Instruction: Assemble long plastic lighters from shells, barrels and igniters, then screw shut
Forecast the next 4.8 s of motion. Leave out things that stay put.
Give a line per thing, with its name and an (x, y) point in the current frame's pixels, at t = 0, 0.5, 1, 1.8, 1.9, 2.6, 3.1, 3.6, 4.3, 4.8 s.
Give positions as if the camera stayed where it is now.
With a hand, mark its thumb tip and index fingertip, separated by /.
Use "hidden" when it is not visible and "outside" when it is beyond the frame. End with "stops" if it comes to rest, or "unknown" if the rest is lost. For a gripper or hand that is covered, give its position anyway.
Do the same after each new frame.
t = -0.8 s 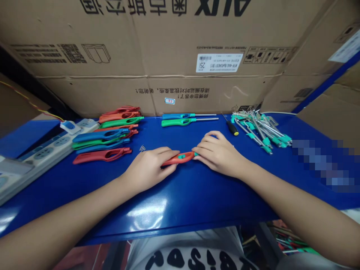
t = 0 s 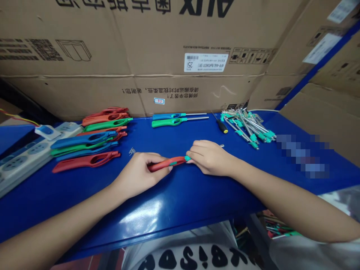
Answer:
red long lighter: (178, 160) (184, 158) (187, 160) (190, 164) (189, 165) (190, 166) (197, 161) stops
black and yellow screwdriver: (220, 124) (220, 124) (220, 124) (143, 137) (143, 137) (138, 144) (157, 128) (180, 118) (180, 121) (172, 129)
small silver screw: hidden hidden hidden hidden hidden (124, 157) (133, 143) (158, 148) (161, 152) (169, 161)
left hand: (171, 167)/(171, 172) (171, 169)/(177, 154) (175, 171)/(182, 160) (172, 177)/(178, 168) (172, 178)/(177, 169) (173, 180)/(178, 170) (176, 177)/(181, 165) (168, 153)/(165, 141) (166, 155)/(167, 155) (170, 161)/(170, 164)
right hand: (187, 161)/(188, 159) (199, 154)/(201, 151) (218, 130)/(221, 123) (153, 132)/(156, 131) (152, 130)/(156, 130) (150, 139)/(152, 136) (167, 115)/(171, 119) (186, 93)/(189, 107) (185, 94)/(186, 108) (171, 107)/(178, 117)

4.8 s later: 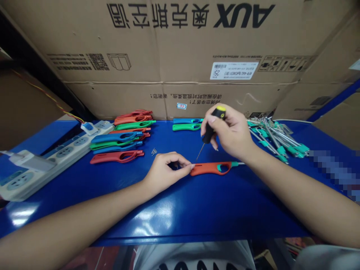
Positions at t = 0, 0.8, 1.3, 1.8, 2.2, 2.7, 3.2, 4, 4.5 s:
red long lighter: (215, 168) (216, 168) (206, 169) (203, 168) (207, 168) (206, 169) (204, 169) (206, 169) (211, 168)
black and yellow screwdriver: (208, 135) (206, 139) (197, 140) (195, 141) (199, 136) (198, 138) (196, 139) (195, 145) (195, 142)
left hand: (192, 165)/(192, 168) (195, 169)/(194, 171) (196, 173)/(195, 176) (194, 172)/(193, 175) (197, 177)/(199, 160) (194, 174)/(200, 163) (195, 175)/(200, 164) (194, 174)/(194, 168) (194, 174)/(195, 169)
right hand: (206, 114)/(209, 123) (205, 119)/(205, 127) (190, 150)/(183, 123) (187, 151)/(180, 123) (196, 138)/(188, 119) (195, 142)/(186, 124) (195, 144)/(185, 125) (191, 139)/(182, 121) (196, 135)/(181, 124)

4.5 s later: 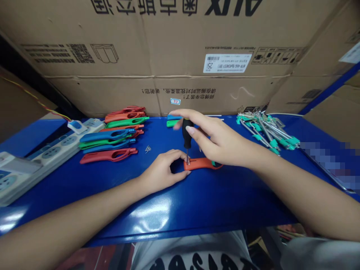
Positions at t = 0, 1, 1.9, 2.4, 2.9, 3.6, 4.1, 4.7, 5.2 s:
red long lighter: (206, 164) (200, 164) (202, 164) (206, 164) (204, 164) (205, 164) (207, 164) (203, 164) (194, 165)
black and yellow screwdriver: (187, 138) (190, 146) (186, 140) (188, 140) (187, 140) (189, 140) (191, 141) (187, 140) (186, 136)
left hand: (189, 170)/(189, 165) (190, 172)/(196, 161) (190, 171)/(197, 163) (190, 171)/(198, 162) (190, 171)/(196, 164) (190, 171)/(198, 162) (190, 171)/(197, 163) (190, 170)/(196, 163) (189, 170)/(194, 162)
right hand: (188, 130)/(172, 119) (188, 143)/(175, 124) (189, 136)/(172, 119) (189, 131)/(174, 126) (187, 141)/(172, 126) (188, 134)/(172, 118) (182, 142)/(177, 127) (189, 134)/(170, 124) (172, 140)/(178, 128)

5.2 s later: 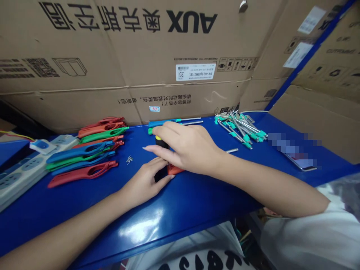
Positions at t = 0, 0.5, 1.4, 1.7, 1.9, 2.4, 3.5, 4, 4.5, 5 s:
red long lighter: (177, 170) (182, 168) (186, 168) (185, 165) (183, 167) (174, 123) (171, 119) stops
black and yellow screwdriver: (161, 143) (162, 148) (159, 148) (168, 137) (223, 102) (230, 119) (215, 121) (212, 129) stops
blue lighter shell half: (80, 151) (80, 151) (80, 151) (80, 151) (80, 151) (80, 151) (80, 151) (65, 152) (76, 142) (188, 161)
blue lighter shell half: (80, 154) (80, 154) (80, 154) (80, 154) (80, 154) (80, 154) (80, 154) (64, 155) (73, 144) (187, 164)
left hand: (172, 175)/(177, 166) (173, 174)/(179, 165) (173, 175)/(177, 169) (167, 177)/(174, 165) (166, 180)/(176, 165) (162, 130)/(166, 125) (149, 118)/(148, 115) (105, 157)/(99, 145) (112, 145)/(103, 137) (188, 173)/(186, 159)
right hand: (146, 149)/(154, 136) (157, 147)/(147, 141) (150, 160)/(157, 148) (154, 144)/(170, 135) (208, 110)/(213, 110) (217, 122)/(218, 119) (209, 127)/(210, 124) (207, 125)/(205, 122) (204, 127)/(202, 124) (190, 165)/(189, 162)

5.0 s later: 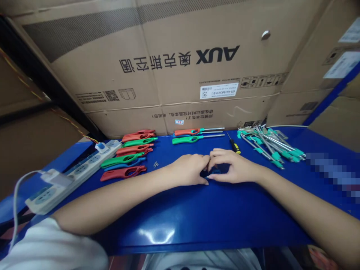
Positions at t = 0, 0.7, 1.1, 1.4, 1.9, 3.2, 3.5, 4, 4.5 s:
blue lighter shell half: (208, 171) (200, 172) (200, 169) (200, 168) (200, 168) (198, 164) stops
blue lighter shell half: (208, 173) (200, 174) (201, 171) (200, 171) (201, 171) (210, 181) (209, 179) (207, 176) (205, 176)
left hand: (207, 184)/(206, 170) (192, 181)/(196, 168) (192, 178)/(193, 164) (194, 177)/(192, 162) (193, 177)/(192, 162) (199, 190)/(200, 180) (198, 187)/(198, 180) (196, 183)/(196, 177) (195, 182)/(195, 176)
right hand: (210, 176)/(209, 173) (216, 178)/(219, 172) (217, 175)/(217, 169) (214, 171)/(216, 169) (216, 173)/(217, 170) (230, 145)/(230, 142) (262, 142)/(263, 140) (263, 145)/(268, 144) unknown

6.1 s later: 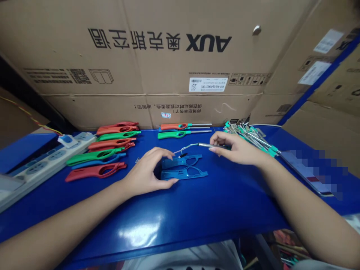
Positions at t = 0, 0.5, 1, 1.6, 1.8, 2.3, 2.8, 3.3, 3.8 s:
metal barrel with igniter wire: (208, 146) (202, 157) (210, 169) (213, 170) (211, 162) (206, 152) (205, 147) (211, 169) (212, 168)
left hand: (175, 178)/(173, 162) (176, 170)/(175, 154) (179, 173)/(182, 171) (185, 171)/(188, 169) (181, 168)/(185, 166) (177, 163)/(177, 159) (180, 163)/(180, 161) (182, 173)/(183, 170) (184, 174)/(184, 169)
right hand: (210, 149)/(213, 147) (205, 161)/(206, 160) (215, 173)/(215, 173) (218, 171)/(219, 171) (216, 165)/(217, 163) (211, 154)/(212, 153) (210, 152)/(208, 152) (217, 173)/(217, 170) (218, 172)/(218, 169)

